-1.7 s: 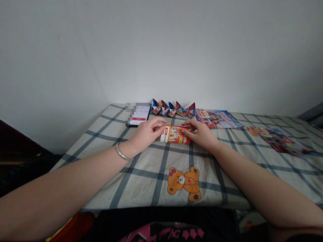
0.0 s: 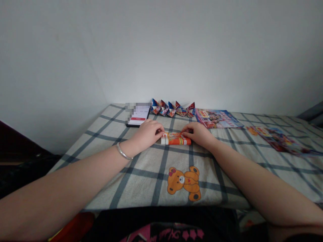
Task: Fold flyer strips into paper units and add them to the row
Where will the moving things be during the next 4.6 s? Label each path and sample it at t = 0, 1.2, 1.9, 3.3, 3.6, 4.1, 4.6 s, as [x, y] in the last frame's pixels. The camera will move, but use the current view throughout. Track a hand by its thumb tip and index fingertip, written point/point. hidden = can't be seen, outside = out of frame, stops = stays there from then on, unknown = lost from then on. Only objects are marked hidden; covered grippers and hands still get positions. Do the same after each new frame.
orange and white flyer strip: [176, 139] [174, 140] [174, 140] [175, 140] [175, 140] [174, 132] [174, 132]
left hand: [163, 133]/[163, 134] [167, 141]/[162, 139] [172, 144]/[164, 139] [163, 147]/[164, 137] [163, 147]/[164, 136] [166, 139]/[170, 139] [160, 139]/[165, 141]
right hand: [183, 134]/[181, 134] [177, 140]/[181, 138] [173, 143]/[182, 136] [186, 148]/[186, 134] [186, 148]/[186, 134] [179, 139]/[174, 139] [187, 138]/[182, 141]

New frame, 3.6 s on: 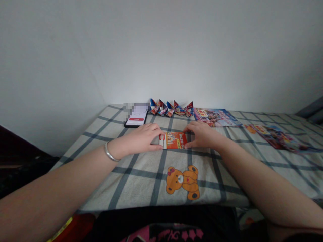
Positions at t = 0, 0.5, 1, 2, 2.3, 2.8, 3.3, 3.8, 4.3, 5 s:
orange and white flyer strip: [174, 140] [172, 132] [173, 132] [172, 132] [172, 132] [174, 132] [172, 125] [171, 126] [171, 128] [172, 129]
left hand: [162, 147]/[163, 136] [164, 139]/[169, 139] [159, 139]/[163, 141] [158, 137]/[162, 138] [161, 138]/[165, 127] [162, 139]/[171, 125] [164, 138]/[172, 123] [162, 138]/[168, 135] [163, 139]/[165, 140] [164, 140]/[166, 140]
right hand: [185, 148]/[184, 134] [177, 139]/[172, 139] [185, 138]/[181, 141] [187, 135]/[186, 136] [183, 136]/[182, 129] [183, 132]/[179, 124] [186, 125]/[185, 126] [187, 126]/[184, 128] [179, 141]/[173, 141] [180, 143]/[176, 144]

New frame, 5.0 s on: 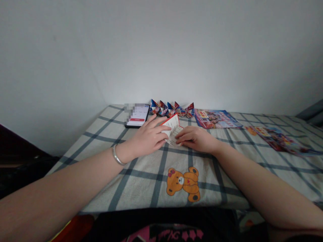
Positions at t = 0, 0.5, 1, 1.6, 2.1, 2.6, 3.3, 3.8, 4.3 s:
left hand: [164, 141]/[166, 141] [163, 144]/[167, 146] [164, 145]/[171, 147] [166, 146]/[172, 146] [167, 146]/[175, 145] [167, 146]/[177, 143] [167, 146]/[176, 144] [169, 148]/[177, 145] [168, 146]/[175, 142]
right hand: [180, 144]/[177, 145] [186, 144]/[183, 148] [185, 140]/[182, 143] [183, 133]/[185, 136] [181, 133]/[184, 135] [182, 133]/[184, 135] [182, 133]/[184, 135] [184, 134]/[185, 134] [183, 133]/[182, 134]

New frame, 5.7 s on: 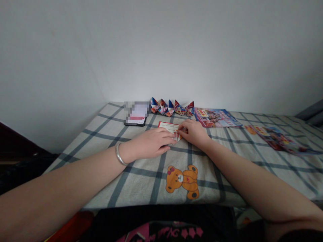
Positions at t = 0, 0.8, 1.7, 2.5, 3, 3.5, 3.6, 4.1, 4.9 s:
orange and white flyer strip: [171, 131] [170, 130] [169, 129] [170, 129] [169, 129] [169, 130] [169, 130] [167, 128] [171, 120]
left hand: [170, 148]/[176, 144] [168, 149]/[174, 142] [167, 147]/[171, 142] [161, 145]/[169, 144] [159, 144]/[169, 145] [164, 141]/[169, 138] [164, 141]/[169, 138] [166, 141]/[167, 138] [164, 128]/[163, 119]
right hand: [178, 131]/[179, 131] [179, 137]/[174, 135] [182, 136]/[176, 138] [190, 129]/[184, 130] [190, 129]/[187, 130] [184, 131]/[184, 132] [184, 132]/[184, 133] [180, 135]/[178, 136] [181, 131]/[181, 114]

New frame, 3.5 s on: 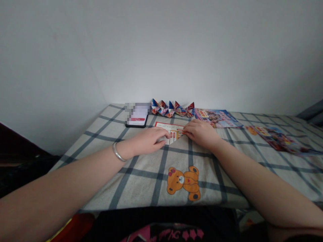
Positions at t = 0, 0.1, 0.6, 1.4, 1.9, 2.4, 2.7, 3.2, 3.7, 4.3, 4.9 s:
orange and white flyer strip: [170, 131] [170, 131] [167, 129] [172, 121] [173, 122] [173, 125] [175, 130] [173, 132] stops
left hand: [165, 142]/[170, 140] [165, 142]/[170, 139] [167, 143]/[168, 139] [164, 129]/[163, 120] [165, 128]/[162, 112] [160, 125]/[154, 105] [159, 126]/[164, 119] [169, 149]/[175, 142] [168, 147]/[171, 138] [167, 147]/[172, 143] [165, 149]/[172, 147]
right hand: [184, 132]/[184, 133] [184, 133]/[185, 134] [180, 137]/[179, 137] [182, 132]/[181, 115] [182, 128]/[177, 126] [186, 127]/[185, 127] [185, 129]/[185, 126] [185, 131]/[184, 129] [190, 133]/[182, 133] [190, 136]/[181, 135] [185, 140]/[183, 143]

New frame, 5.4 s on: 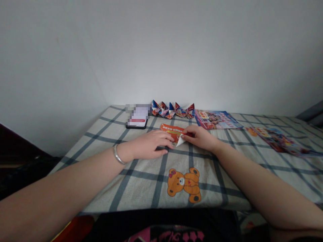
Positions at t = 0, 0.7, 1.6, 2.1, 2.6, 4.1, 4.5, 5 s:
right hand: [182, 136]/[183, 139] [178, 136]/[180, 137] [179, 136]/[181, 136] [179, 135]/[182, 135] [179, 140]/[178, 137] [178, 138]/[175, 134] [179, 142]/[176, 143] [178, 142]/[176, 143]

